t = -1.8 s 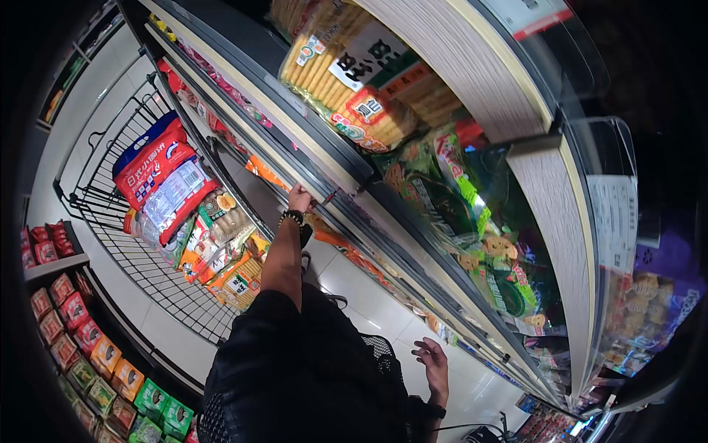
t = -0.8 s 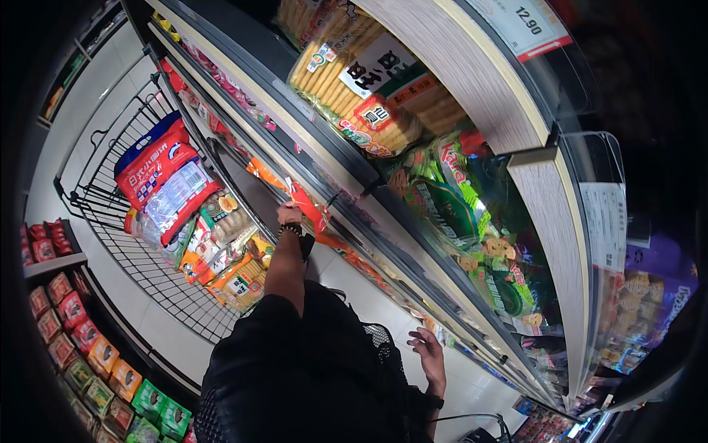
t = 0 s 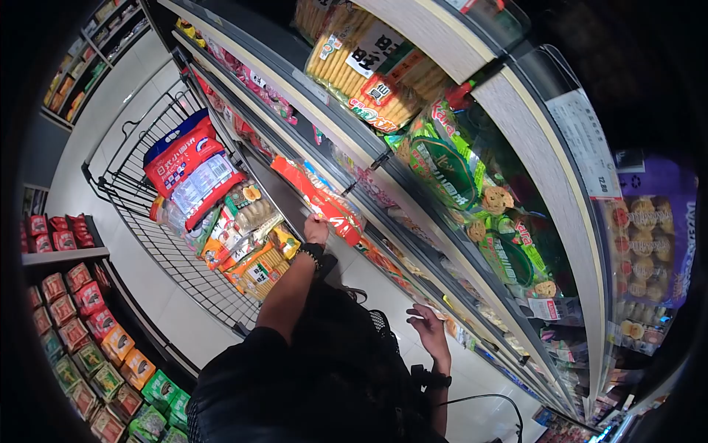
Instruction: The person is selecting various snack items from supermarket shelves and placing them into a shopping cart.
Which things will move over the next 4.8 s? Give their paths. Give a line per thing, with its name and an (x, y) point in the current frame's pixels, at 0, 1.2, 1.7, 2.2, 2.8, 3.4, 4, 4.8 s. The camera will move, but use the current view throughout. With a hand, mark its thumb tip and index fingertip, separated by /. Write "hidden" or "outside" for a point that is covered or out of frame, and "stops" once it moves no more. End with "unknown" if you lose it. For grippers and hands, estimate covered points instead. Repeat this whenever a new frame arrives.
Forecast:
red and clear rice cracker bag: (319, 200) (435, 317) (388, 320) (311, 327) (304, 326) (299, 317) (354, 304) (290, 312)
left hand: (323, 217)/(322, 220) (493, 374)/(483, 377) (346, 392)/(316, 332) (251, 369)/(247, 322) (238, 359)/(245, 318) (236, 359)/(236, 309) (276, 290)/(298, 288) (206, 336)/(235, 298)
right hand: (412, 320)/(414, 305) (456, 352)/(450, 326) (452, 342)/(440, 318) (378, 348)/(374, 321) (369, 361)/(372, 336) (364, 356)/(368, 322) (369, 383)/(340, 341) (351, 343)/(354, 314)

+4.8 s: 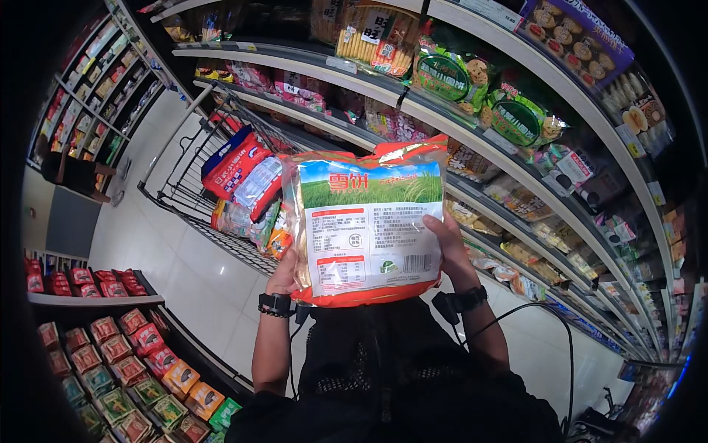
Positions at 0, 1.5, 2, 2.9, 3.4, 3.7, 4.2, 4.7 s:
red and clear rice cracker bag: (367, 225) (296, 227) (291, 232) stops
puffed rice bar pack with yellow label: hidden hidden (523, 199) (547, 214) (545, 220) (564, 228) (530, 219) (407, 229)
wire shopping cart: (230, 186) (230, 186) (272, 199) (240, 197) stops
left hand: (290, 253)/(313, 232) (265, 268)/(259, 264) (365, 268)/(365, 255) (513, 191)/(510, 182) (509, 216)/(513, 194) (513, 224)/(525, 206) (452, 185)/(442, 173) (369, 256)/(359, 225)
right hand: (428, 217)/(423, 203) (358, 233)/(356, 205) (443, 273)/(442, 261) (547, 243)/(554, 233) (540, 237)/(549, 223) (552, 252)/(564, 232) (537, 274)/(527, 234) (454, 250)/(451, 223)

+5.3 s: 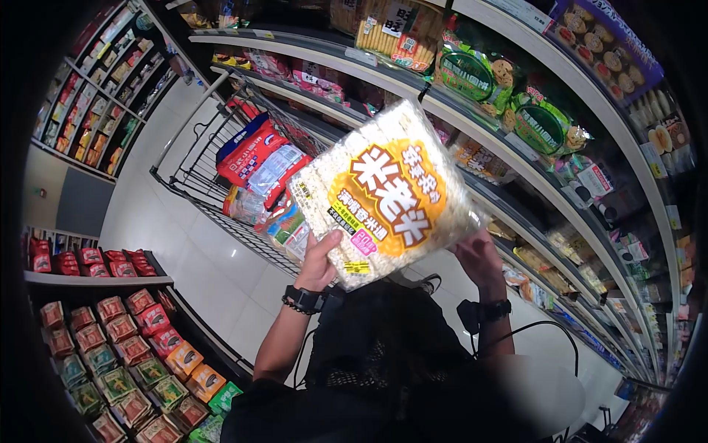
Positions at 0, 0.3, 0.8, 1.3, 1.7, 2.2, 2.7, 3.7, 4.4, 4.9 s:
puffed rice bar pack with yellow label: (384, 195) (410, 182) (403, 223) (401, 231) (404, 232) (397, 212) (361, 191) (386, 217) (380, 227) (261, 150)
left hand: (340, 234)/(340, 210) (370, 250)/(358, 218) (362, 266)/(349, 220) (361, 271)/(355, 231) (366, 269)/(360, 228) (357, 244)/(347, 208) (335, 225)/(367, 204) (350, 247)/(343, 210) (337, 249)/(341, 232) (237, 180)/(229, 178)
right hand: (480, 241)/(460, 205) (440, 228)/(444, 199) (449, 239)/(446, 209) (443, 245)/(440, 211) (446, 248)/(444, 215) (447, 245)/(452, 212) (418, 285)/(406, 218) (427, 234)/(443, 189) (430, 243)/(429, 214) (441, 260)/(433, 244)

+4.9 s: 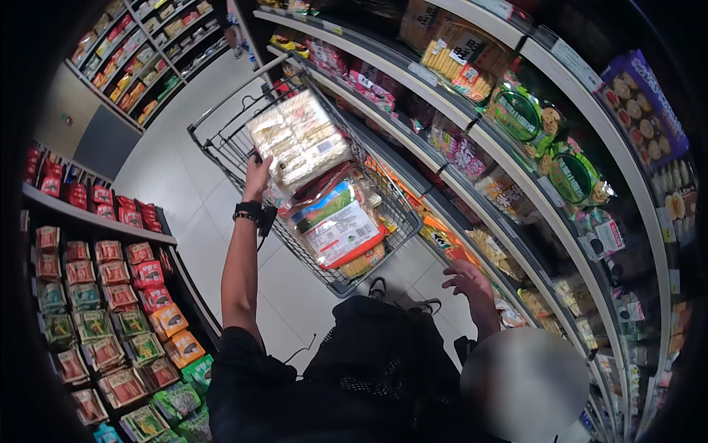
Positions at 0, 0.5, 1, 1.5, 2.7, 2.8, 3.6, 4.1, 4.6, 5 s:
puffed rice bar pack with yellow label: (299, 140) (396, 228) stops
green bag of wrapped biscuits: hidden hidden (642, 322) (642, 322) (642, 322) (640, 322) (640, 327) (640, 327) (647, 339) (641, 361)
wire shopping cart: (310, 177) (351, 187) (404, 248) (440, 272) (448, 285) (459, 293) stops
left hand: (274, 161)/(266, 158) (389, 274)/(390, 253) (393, 274)/(391, 267) (417, 309)/(401, 277) (462, 313)/(454, 302) (466, 316)/(457, 305) (444, 318)/(444, 297) (434, 310)/(438, 298) (441, 316)/(445, 303) (565, 357)/(574, 328)
right hand: (459, 278)/(454, 262) (474, 310)/(474, 294) (531, 361)/(531, 350) (539, 368)/(538, 361) (641, 331)/(649, 333) (642, 327)/(644, 332) (645, 328)/(647, 331) (647, 327)/(651, 325) (643, 343)/(649, 343) (639, 363)/(644, 362)

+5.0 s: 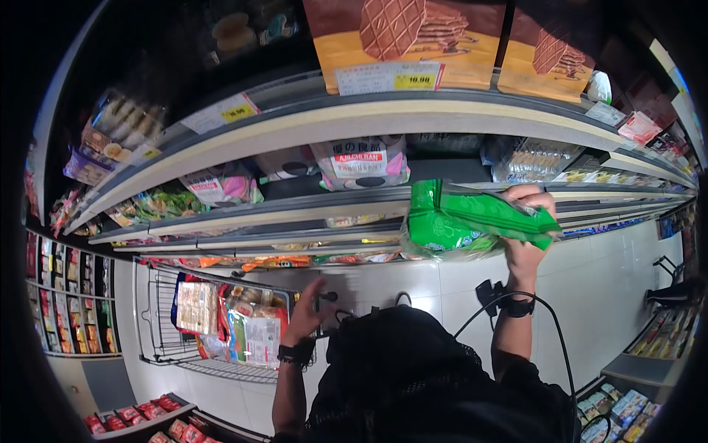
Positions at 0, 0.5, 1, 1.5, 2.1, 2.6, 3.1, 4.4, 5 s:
green bag of wrapped biscuits: (476, 221) (380, 255) (382, 256) (387, 259) (389, 260) (389, 256) (384, 247) (373, 261) (358, 263)
left hand: (347, 309)/(330, 269) (365, 274)/(358, 256) (362, 274)/(360, 261) (370, 278)/(369, 266) (373, 285)/(371, 271) (376, 285)/(373, 271) (369, 282)/(363, 258) (355, 295)/(335, 271) (329, 299)/(309, 273)
right hand: (486, 222)/(510, 204) (404, 272)/(405, 233) (407, 269)/(401, 246) (413, 276)/(410, 245) (418, 283)/(414, 252) (419, 280)/(413, 250) (424, 290)/(413, 259) (386, 281)/(388, 250) (360, 281)/(361, 249)

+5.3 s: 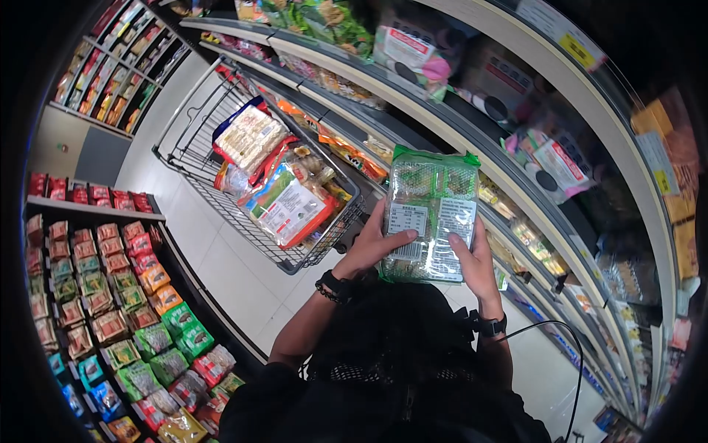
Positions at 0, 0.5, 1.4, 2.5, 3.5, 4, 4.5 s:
green bag of wrapped biscuits: (429, 216) (393, 208) (234, 192) stops
clear biscuit pack with white and blue top: (627, 279) (627, 279) (627, 279) (627, 279) (625, 279) (622, 268) (616, 300)
wire shopping cart: (260, 172) (260, 172) (263, 167) (288, 198) stops
left hand: (415, 234)/(403, 195) (341, 221)/(333, 193) (316, 233)/(315, 215) (371, 275)/(360, 249) (368, 262)/(369, 260) stops
right hand: (453, 235)/(463, 208) (392, 222)/(401, 189) (348, 245)/(357, 224) (552, 328)/(569, 313) (638, 296)/(654, 299) (633, 279)/(638, 282) (617, 315)/(633, 307)

